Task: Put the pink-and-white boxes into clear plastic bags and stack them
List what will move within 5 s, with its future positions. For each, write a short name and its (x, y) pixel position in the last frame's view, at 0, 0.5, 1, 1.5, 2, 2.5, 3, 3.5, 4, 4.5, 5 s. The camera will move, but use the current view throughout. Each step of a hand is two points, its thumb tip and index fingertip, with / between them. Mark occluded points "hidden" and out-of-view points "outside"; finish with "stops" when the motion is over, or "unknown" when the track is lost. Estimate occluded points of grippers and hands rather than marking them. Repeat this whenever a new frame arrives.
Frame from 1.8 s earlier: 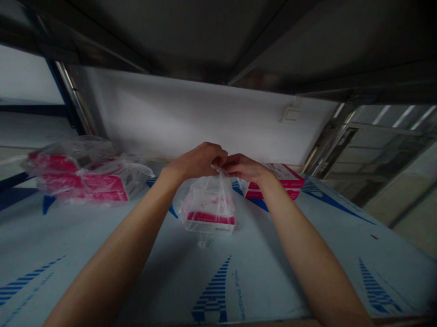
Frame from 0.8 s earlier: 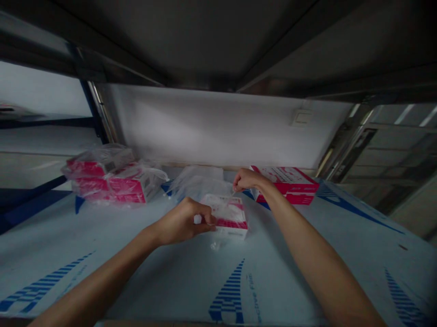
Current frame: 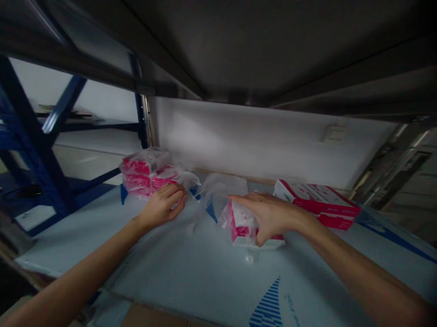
pink-and-white box in a clear bag: (250, 227) (170, 165) (164, 169) (169, 168) stops
clear plastic bag: (217, 193) (217, 193) (217, 193) (217, 193) (231, 202) (236, 200) stops
left hand: (184, 200)/(188, 199) (151, 182)/(147, 167) (150, 182)/(147, 168) (189, 210)/(199, 206) (231, 220)/(232, 215) (227, 208)/(230, 212) (227, 208)/(230, 209) (217, 200)/(229, 193) (215, 199)/(225, 194) (216, 198)/(225, 191) (220, 199)/(221, 199)
right hand: (255, 243)/(227, 196) (185, 169)/(155, 153) (182, 172)/(153, 160) (228, 208)/(228, 204) (249, 218)/(246, 219) (258, 213)/(251, 211) (253, 217)/(257, 216) (267, 212)/(257, 210) (273, 212)/(260, 203) (272, 215)/(263, 211) (274, 216)/(260, 203)

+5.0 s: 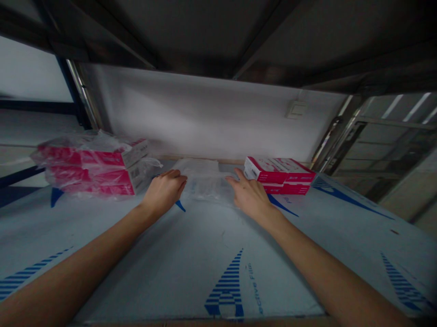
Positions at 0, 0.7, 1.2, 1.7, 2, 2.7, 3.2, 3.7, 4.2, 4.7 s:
clear plastic bag: (206, 183) (210, 187) (210, 184) (215, 194) (220, 203) (249, 209) stops
pink-and-white box: (264, 170) (264, 170) (264, 170) (264, 170) (264, 170) (264, 170) (265, 170) (247, 164) (256, 142) (252, 154)
left hand: (183, 182)/(185, 182) (189, 185)/(189, 184) (182, 183)/(188, 174) (190, 190)/(195, 178) (192, 215)/(199, 195) (220, 209)/(213, 203) (260, 202)/(261, 191) (225, 167)/(240, 147) (225, 148)/(252, 137) (237, 148)/(241, 122)
right hand: (241, 191)/(228, 180) (236, 189)/(228, 185) (238, 189)/(225, 174) (239, 200)/(230, 178) (249, 221)/(237, 199) (260, 176)/(252, 175) (269, 183)/(257, 163) (259, 177)/(252, 152) (274, 161)/(269, 140) (270, 163)/(267, 145)

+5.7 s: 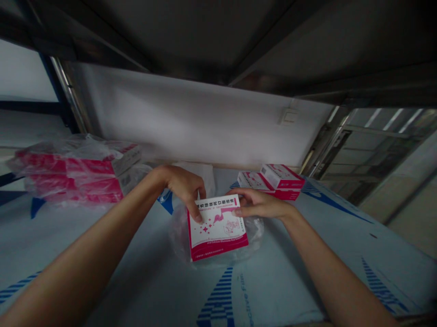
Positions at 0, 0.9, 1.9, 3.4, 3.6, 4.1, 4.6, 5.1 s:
clear plastic bag: (215, 238) (210, 226) (204, 220) (194, 219) (194, 223) (201, 220) stops
left hand: (196, 225)/(204, 215) (191, 217)/(206, 197) (179, 203)/(184, 193) (228, 211)/(237, 206) (230, 203)/(227, 214) (224, 191)/(228, 188) (218, 194)/(223, 182) (222, 190)/(225, 183)
right hand: (235, 215)/(225, 202) (241, 205)/(232, 183) (250, 173)/(250, 166) (230, 188)/(234, 174) (226, 188)/(229, 174) (221, 200)/(221, 193) (220, 200)/(226, 193) (224, 194)/(223, 194)

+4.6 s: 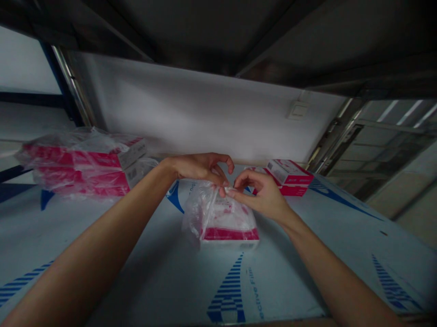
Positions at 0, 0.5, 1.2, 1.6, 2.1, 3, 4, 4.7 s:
clear plastic bag: (220, 213) (220, 213) (220, 212) (221, 212) (223, 215) (215, 220) (72, 242) (59, 212)
pink-and-white box: (229, 224) (229, 224) (229, 222) (229, 222) (228, 223) (219, 224) (82, 241) (65, 216)
left hand: (228, 188)/(233, 176) (233, 183)/(235, 177) (222, 183)/(226, 176) (226, 179)/(227, 175) (205, 206)/(202, 209) (172, 211)/(171, 215) outside outside/(8, 202)
right hand: (229, 194)/(235, 187) (234, 189)/(233, 188) (231, 183)/(231, 168) (228, 183)/(229, 176) (234, 186)/(232, 185) (232, 243)/(207, 196) (68, 260)/outside (76, 209)/(49, 202)

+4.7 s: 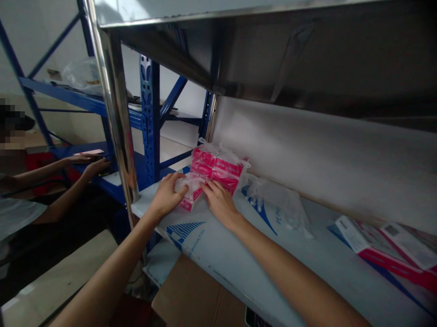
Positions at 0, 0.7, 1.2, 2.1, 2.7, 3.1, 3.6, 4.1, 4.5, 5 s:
clear plastic bag: (188, 190) (177, 187) (183, 185) stops
pink-and-white box: (190, 193) (182, 192) (201, 194) stops
clear plastic bag: (279, 203) (279, 203) (279, 203) (287, 206) (285, 208) (288, 207) (290, 207) (291, 208) stops
left hand: (185, 185)/(186, 178) (208, 189)/(212, 185) (280, 203)/(282, 204) (275, 202)/(276, 203) (270, 197)/(281, 198) (269, 198)/(283, 198) (283, 202)/(275, 202) (277, 200)/(279, 199) (271, 196)/(277, 199) (278, 201)/(273, 201)
right hand: (209, 194)/(199, 184) (243, 214)/(230, 206) (299, 234)/(292, 222) (323, 219)/(318, 215) (324, 229)/(308, 216) (324, 228)/(310, 209) (318, 222)/(312, 222) (321, 225)/(311, 220) (325, 230)/(311, 220) (322, 228)/(313, 226)

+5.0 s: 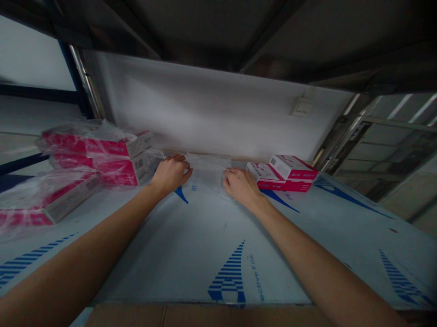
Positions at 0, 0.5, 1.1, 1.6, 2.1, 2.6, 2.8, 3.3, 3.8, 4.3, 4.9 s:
clear plastic bag: (207, 174) (206, 172) (208, 176) (208, 176) (217, 185) (222, 200) (228, 198) (210, 190) stops
pink-and-white box: (294, 167) (294, 167) (294, 167) (294, 167) (294, 167) (294, 167) (294, 167) (294, 167) (300, 163) (297, 162) (240, 163)
left hand: (189, 169)/(188, 171) (179, 168)/(194, 159) (189, 171)/(195, 169) (180, 169)/(192, 166) (198, 184)/(199, 179) (202, 213)/(206, 192) (210, 204)/(209, 189) (228, 195)/(228, 184) (279, 187)/(272, 181) (279, 194)/(285, 179) (212, 165)/(218, 147)
right hand: (229, 179)/(224, 180) (235, 180)/(221, 165) (232, 180)/(222, 173) (227, 175)/(223, 171) (236, 196)/(228, 180) (252, 220)/(232, 191) (242, 202)/(232, 187) (275, 149)/(271, 154) (288, 163)/(304, 155) (289, 161)/(299, 156) (253, 167)/(247, 147)

